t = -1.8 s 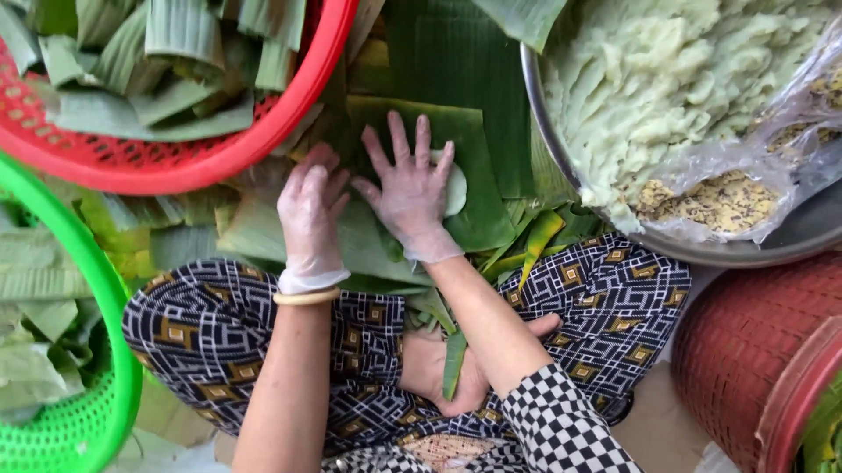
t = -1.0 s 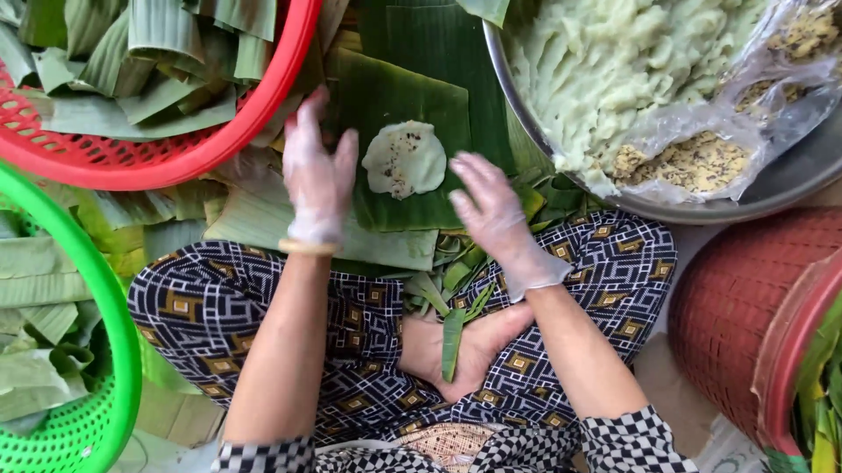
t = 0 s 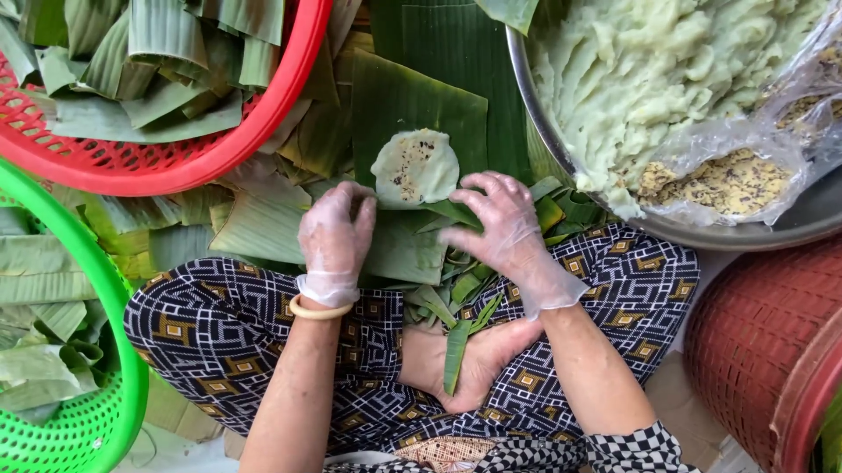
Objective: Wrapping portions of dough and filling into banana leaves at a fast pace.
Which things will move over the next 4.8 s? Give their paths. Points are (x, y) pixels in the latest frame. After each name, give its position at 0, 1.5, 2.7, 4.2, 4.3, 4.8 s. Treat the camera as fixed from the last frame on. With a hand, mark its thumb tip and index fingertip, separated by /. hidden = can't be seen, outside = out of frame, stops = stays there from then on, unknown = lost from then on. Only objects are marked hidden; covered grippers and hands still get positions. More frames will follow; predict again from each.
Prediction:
banana leaf wrapper: (418, 134) (427, 151) (414, 165) (430, 151) (430, 163) (235, 285)
left hand: (372, 205)/(370, 201) (381, 152)/(386, 154) (353, 203)/(338, 206) (421, 139)/(430, 124) (425, 147)/(429, 144) (204, 331)/(166, 312)
right hand: (440, 230)/(454, 200) (476, 147)/(476, 154) (353, 154)/(357, 93) (590, 182)/(593, 152) (568, 157)/(596, 122) (583, 131)/(586, 104)

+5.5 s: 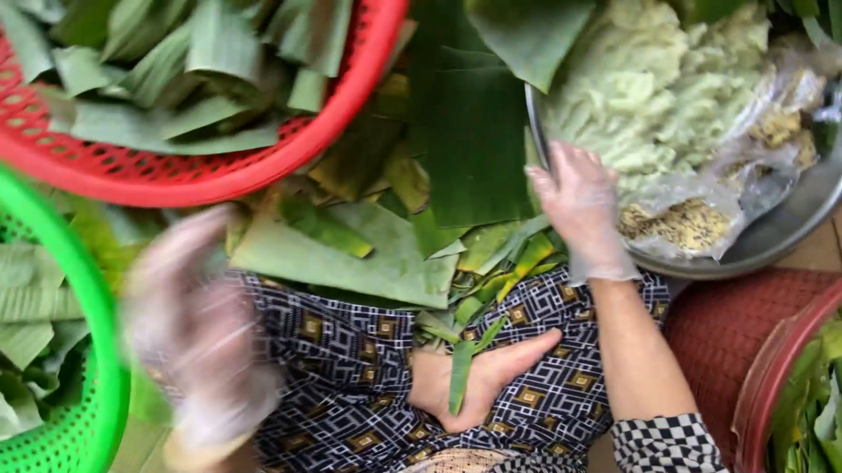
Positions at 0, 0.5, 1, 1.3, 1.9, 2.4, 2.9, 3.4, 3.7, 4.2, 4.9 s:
large pale banana leaf piece: (345, 256) (345, 256) (345, 256) (345, 256) (345, 256) (394, 236) (354, 251) (350, 261) (338, 273) (353, 261) (353, 261)
dark green banana leaf wrapper: (482, 145) (482, 145) (482, 145) (482, 145) (482, 145) (482, 145) (482, 145) (482, 145) (482, 145) (475, 160) (465, 184)
left hand: (237, 274)/(218, 224) (420, 200)/(389, 153) (439, 236)/(438, 206) (459, 256)/(460, 231) (331, 252)/(292, 255) (350, 236)/(341, 230) (289, 255)/(261, 250) (390, 278)/(379, 275) (384, 261)/(364, 261) (455, 149)/(445, 64) (416, 231)/(391, 192)
right hand: (533, 168)/(554, 140) (511, 160)/(527, 121) (532, 143)/(532, 146) (520, 144)/(522, 93) (522, 138)/(526, 107) (520, 144)/(523, 111) (522, 142)/(527, 115) (514, 151)/(520, 143) (509, 154)/(522, 149) (532, 151)/(536, 124) (510, 123)/(533, 78)

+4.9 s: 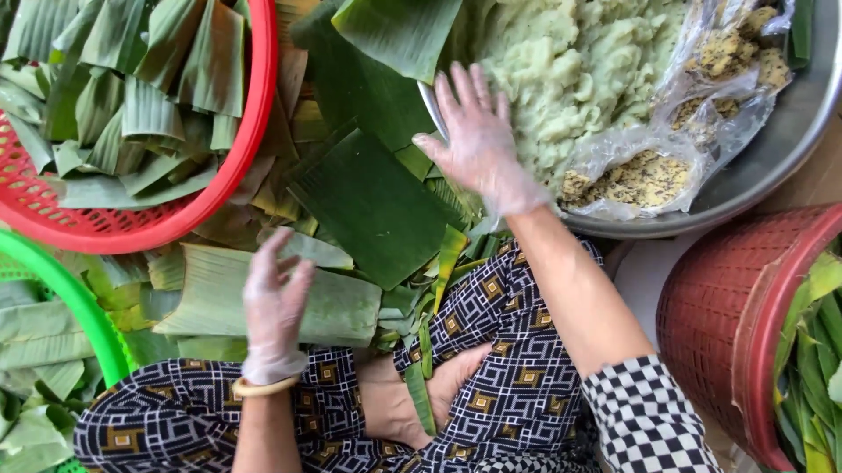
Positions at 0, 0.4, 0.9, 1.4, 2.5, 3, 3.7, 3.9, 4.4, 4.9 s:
dark green banana leaf wrapper: (372, 208) (396, 195) (366, 185) (359, 200) stops
pale green dough portion: hidden hidden hidden (352, 183) (351, 188) (361, 205) (361, 205) (361, 205) (354, 188) (341, 192)
left hand: (314, 265)/(288, 227) (377, 239)/(331, 207) (341, 219)/(313, 185) (318, 215)/(314, 185) (357, 215)/(352, 198) (317, 266)/(309, 236) (342, 270)/(340, 241) (348, 260)/(347, 232) (357, 210)/(347, 187) (348, 215)/(337, 187)
right hand: (419, 133)/(446, 77) (448, 140)/(479, 135) (468, 156)/(489, 148) (366, 191)/(367, 183) (428, 173)/(428, 132) (553, 224)/(551, 193) (539, 224)/(529, 211) (431, 233)/(416, 220) (372, 200)/(370, 176) (368, 206)/(360, 191)

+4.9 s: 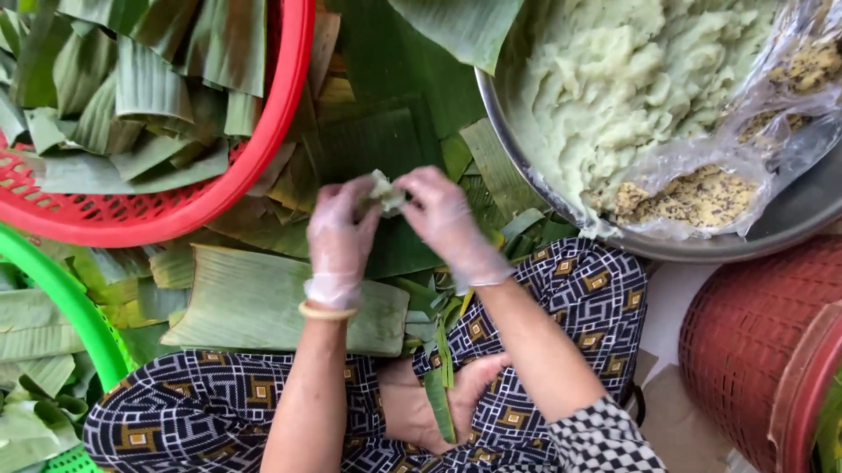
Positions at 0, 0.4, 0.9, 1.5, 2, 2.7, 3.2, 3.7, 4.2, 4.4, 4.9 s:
pale green dough portion: (383, 193) (403, 197) (413, 206) (402, 204) (386, 210) (398, 205) (401, 206) (396, 205) (391, 203) (405, 206) (404, 215)
left hand: (382, 213)/(372, 184) (392, 216)/(389, 191) (386, 229)/(387, 198) (392, 228)/(382, 202) (371, 225)/(368, 205) (389, 207)/(388, 196) (389, 224)/(386, 208) (305, 199)/(304, 179) (399, 177)/(386, 136) (423, 184)/(406, 133) (370, 183)/(376, 159)
right hand: (403, 203)/(395, 188) (558, 146)/(571, 121) (627, 205)/(633, 172) (500, 210)/(495, 186) (409, 216)/(399, 214) (412, 195)/(403, 183) (417, 210)/(414, 182) (322, 193)/(333, 137) (465, 162)/(450, 117) (447, 221)/(450, 193) (437, 226)/(438, 225)

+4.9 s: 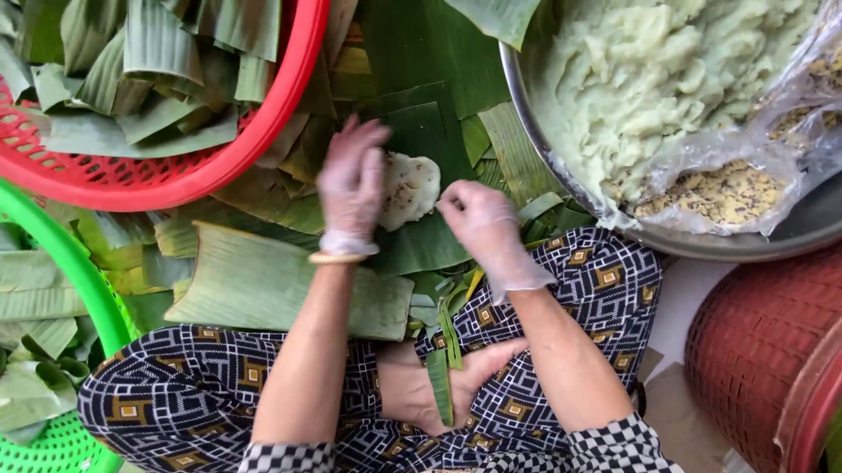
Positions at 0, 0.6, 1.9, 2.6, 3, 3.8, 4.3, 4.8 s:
left hand: (377, 155)/(385, 128) (398, 161)/(403, 145) (394, 189)/(409, 153) (378, 231)/(370, 218) (383, 222)/(370, 219) (360, 208)/(347, 209) (388, 184)/(395, 168) (364, 178)/(369, 157)
right hand: (444, 204)/(446, 204) (519, 191)/(514, 167) (602, 218)/(603, 187) (439, 194)/(424, 178) (408, 180)/(402, 155) (347, 178)/(350, 120) (457, 203)/(459, 197) (432, 202)/(438, 183)

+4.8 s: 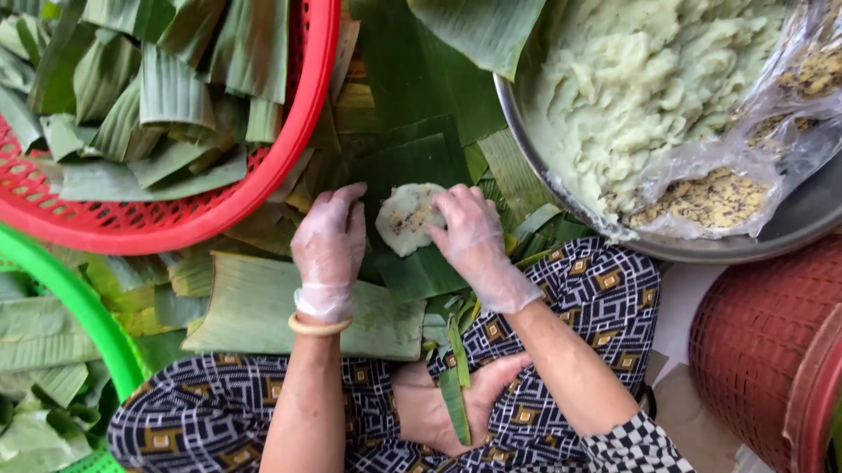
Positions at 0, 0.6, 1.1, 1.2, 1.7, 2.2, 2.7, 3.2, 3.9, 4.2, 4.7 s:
dark green banana leaf wrapper: (410, 215) (410, 215) (410, 215) (410, 215) (423, 221) (421, 200) (417, 201) (430, 212) (433, 224) (437, 212) (406, 219)
left hand: (363, 208)/(366, 188) (354, 189)/(362, 169) (375, 199)/(377, 189) (369, 198)/(373, 177) (378, 183)/(382, 182) (372, 204)/(378, 210) (405, 281)/(405, 249) (403, 228)/(396, 223) (467, 194)/(459, 145) (432, 201)/(442, 176) (382, 262)/(373, 249)
right hand: (427, 226)/(433, 209) (366, 190)/(366, 130) (433, 211)/(432, 204) (425, 188)/(417, 168) (431, 167)/(436, 172) (373, 171)/(368, 126) (369, 169)/(371, 120) (472, 223)/(480, 219) (476, 201)/(472, 176) (489, 192)/(482, 179) (369, 190)/(377, 138)

